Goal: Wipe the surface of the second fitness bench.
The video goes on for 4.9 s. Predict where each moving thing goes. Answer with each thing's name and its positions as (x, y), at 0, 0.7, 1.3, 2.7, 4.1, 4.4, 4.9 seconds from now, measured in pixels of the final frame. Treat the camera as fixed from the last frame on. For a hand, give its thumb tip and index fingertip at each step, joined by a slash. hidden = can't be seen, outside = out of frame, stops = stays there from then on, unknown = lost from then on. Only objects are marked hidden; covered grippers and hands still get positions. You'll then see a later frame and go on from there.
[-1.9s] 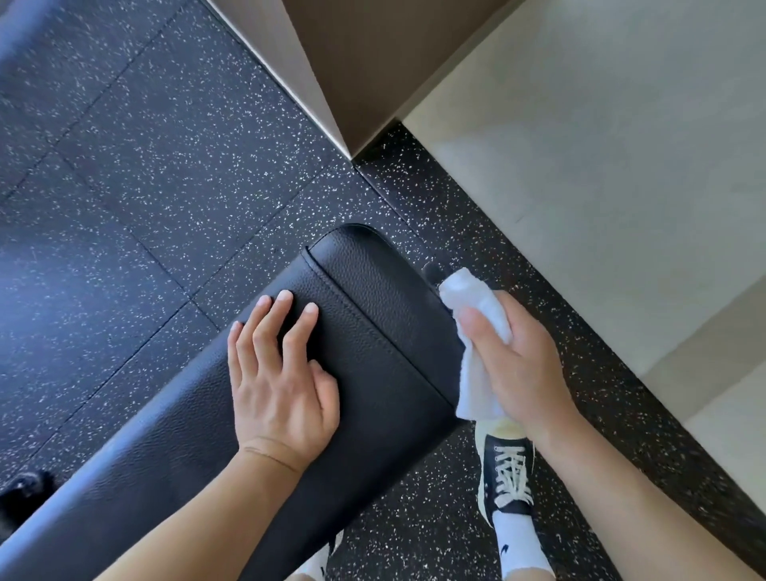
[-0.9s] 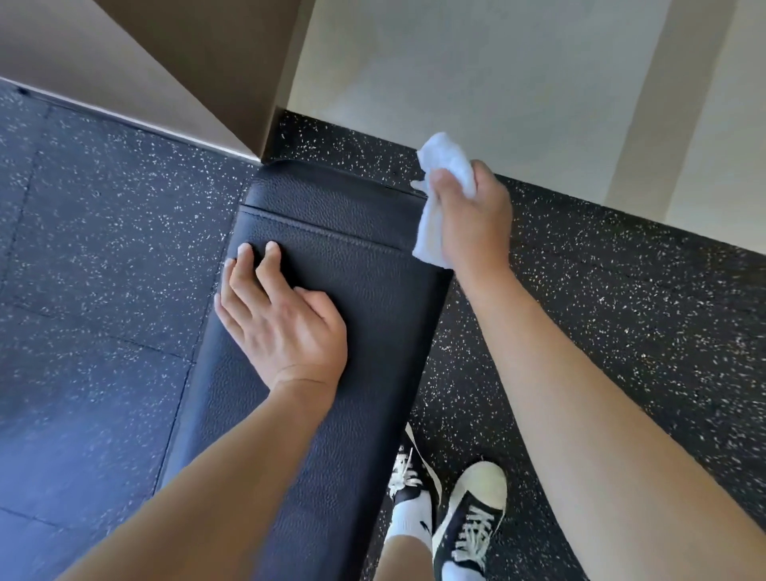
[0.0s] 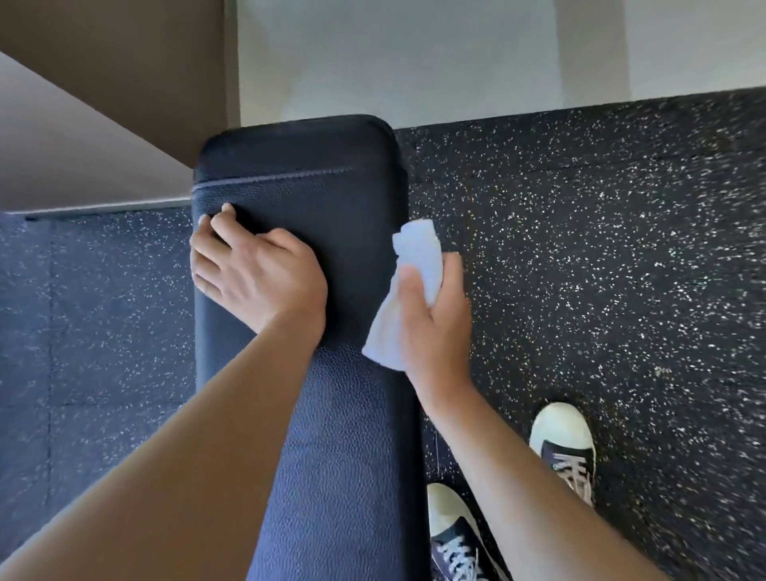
white tissue paper: (403, 287) (406, 339) (404, 321) (418, 494) outside outside outside
left hand: (259, 244)/(229, 222) (313, 515)/(287, 452) (312, 515)/(284, 453) outside outside outside outside
right hand: (410, 271)/(416, 279) (413, 322)/(424, 331) (413, 308)/(424, 317) (420, 475)/(436, 485) outside outside outside

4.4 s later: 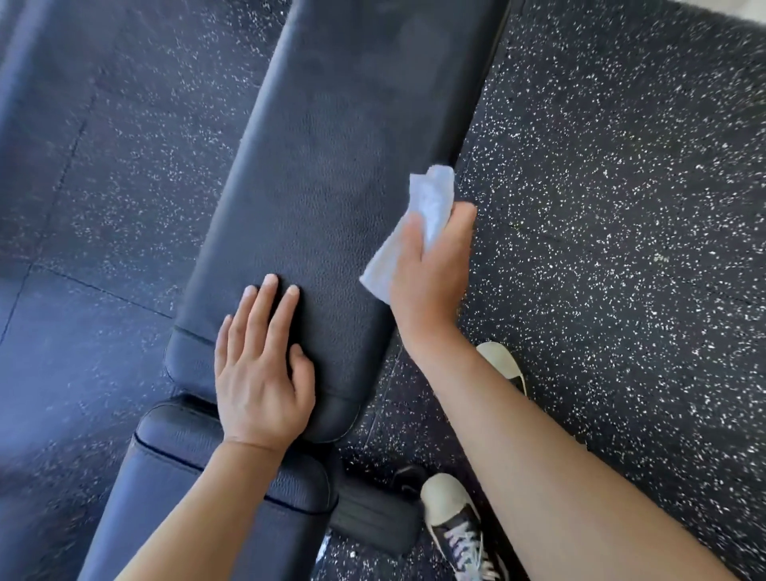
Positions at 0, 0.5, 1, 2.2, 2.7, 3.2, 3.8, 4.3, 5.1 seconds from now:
white tissue paper: (410, 228) (326, 285) (248, 239) (224, 171) (180, 332) (202, 285) (265, 106) (231, 222) (254, 132)
left hand: (293, 346)/(285, 288) (289, 348)/(277, 294) (292, 348)/(280, 296) (243, 341)/(231, 306) (257, 367)/(236, 321) (260, 328)/(243, 317) (260, 312)/(237, 300) (248, 248)/(221, 244) (254, 172)/(233, 181)
right hand: (421, 217)/(434, 222) (344, 280)/(333, 266) (265, 241)/(244, 226) (206, 155)/(230, 151) (155, 332)/(176, 316) (174, 288)/(201, 273) (241, 103)/(273, 91) (194, 212)/(225, 211) (222, 124)/(247, 116)

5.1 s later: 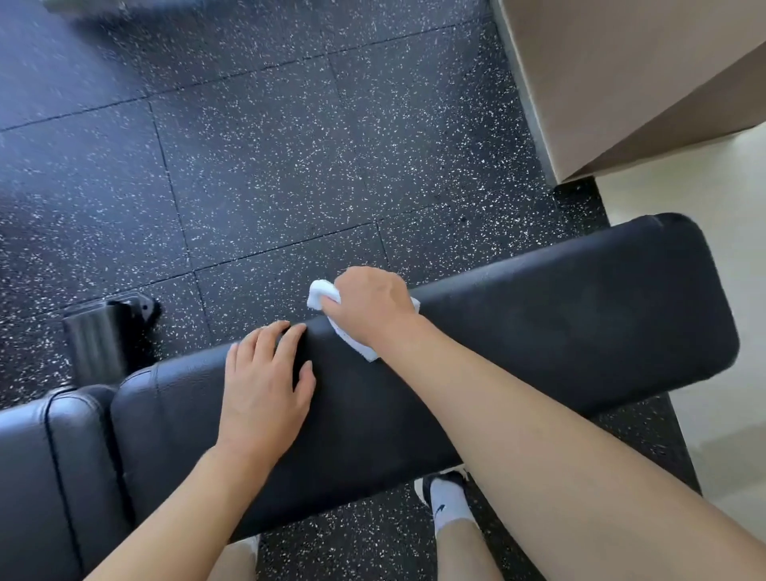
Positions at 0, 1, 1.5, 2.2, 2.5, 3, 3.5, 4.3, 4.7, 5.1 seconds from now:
white tissue paper: (341, 317) (605, 233) (602, 242) (689, 231) (699, 230) (723, 341) (672, 212) (576, 307) (555, 424) hidden
left hand: (304, 364)/(294, 332) (538, 268)/(521, 252) (579, 249)/(556, 247) (576, 249)/(560, 244) (579, 250)/(557, 245) (583, 250)/(556, 245) (584, 251)/(559, 249) (464, 346)/(473, 302) (275, 406)/(278, 326) unknown
right hand: (330, 291)/(349, 303) (613, 208)/(616, 223) (604, 233)/(621, 243) (703, 217)/(696, 240) (712, 221)/(716, 247) (747, 337)/(730, 340) (680, 201)/(684, 212) (579, 312)/(573, 312) (568, 421)/(558, 405) unknown

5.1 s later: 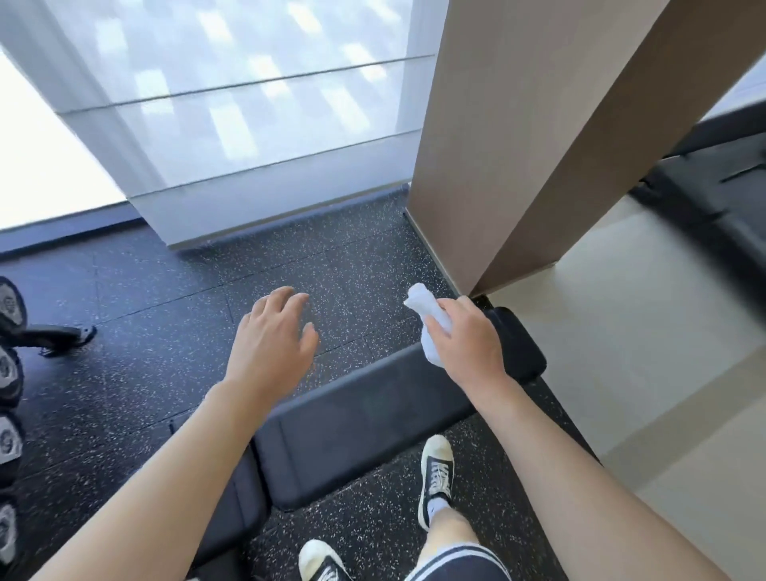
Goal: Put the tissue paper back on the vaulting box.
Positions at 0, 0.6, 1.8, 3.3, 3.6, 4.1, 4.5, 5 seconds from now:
white tissue paper: (430, 321) (381, 197) outside hidden hidden hidden hidden hidden
left hand: (309, 326)/(304, 300) (200, 186)/(183, 143) unknown
right hand: (429, 315)/(434, 313) (363, 162)/(393, 189) outside unknown

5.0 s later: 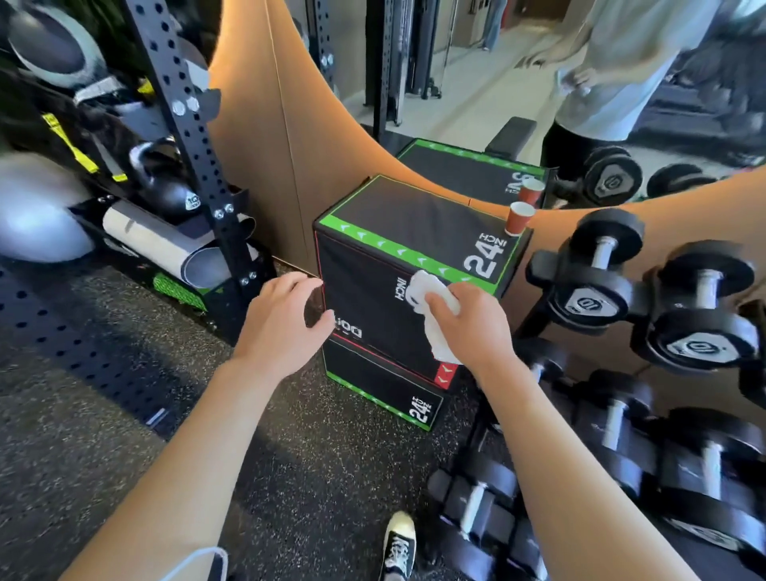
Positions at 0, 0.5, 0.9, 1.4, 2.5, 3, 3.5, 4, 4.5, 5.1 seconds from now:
white tissue paper: (433, 311) (417, 235) (394, 213) (409, 209) (417, 235) (450, 242) (461, 247) (465, 246) (435, 204) (392, 219)
left hand: (328, 310)/(317, 283) (350, 226)/(343, 210) (337, 191)/(338, 179) (361, 194)/(365, 185) (407, 237)/(407, 234) (418, 243)/(423, 238) (437, 261)/(450, 252) (442, 258)/(449, 254) (414, 207)/(420, 203) (369, 237)/(378, 227)
right hand: (434, 297)/(450, 317) (414, 221)/(423, 235) (395, 202)/(404, 217) (411, 201)/(418, 213) (424, 237)/(429, 243) (456, 249)/(466, 247) (475, 259)/(482, 259) (450, 268)/(464, 257) (446, 219)/(443, 216) (394, 241)/(391, 229)

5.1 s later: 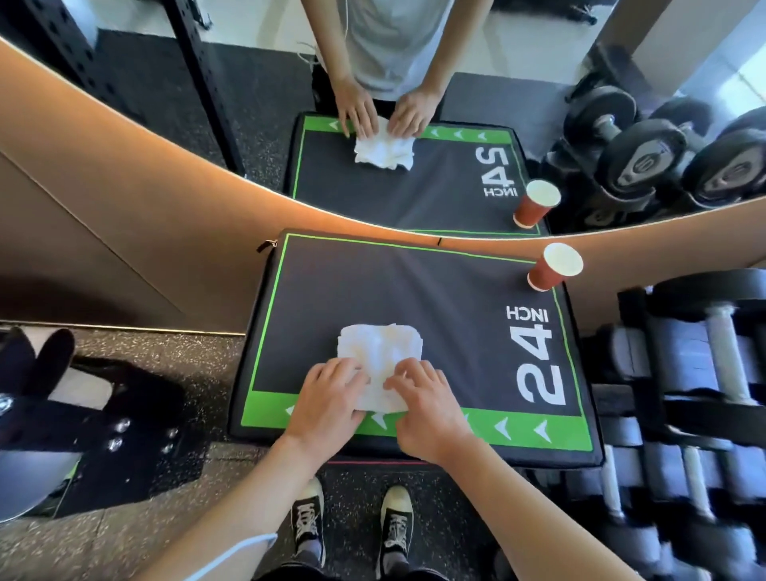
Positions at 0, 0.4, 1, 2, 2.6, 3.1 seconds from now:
white tissue paper: (379, 363) (381, 359) (388, 372) (375, 372) (366, 358) (321, 290)
left hand: (354, 418)/(363, 390) (330, 392)/(359, 379) (386, 350)/(381, 310) (361, 343)/(353, 336) (352, 381)/(360, 351) (302, 305)/(314, 281)
right hand: (411, 421)/(390, 390) (406, 375)/(398, 358) (416, 354)/(404, 312) (394, 342)/(402, 333) (381, 385)/(378, 348) (331, 312)/(334, 279)

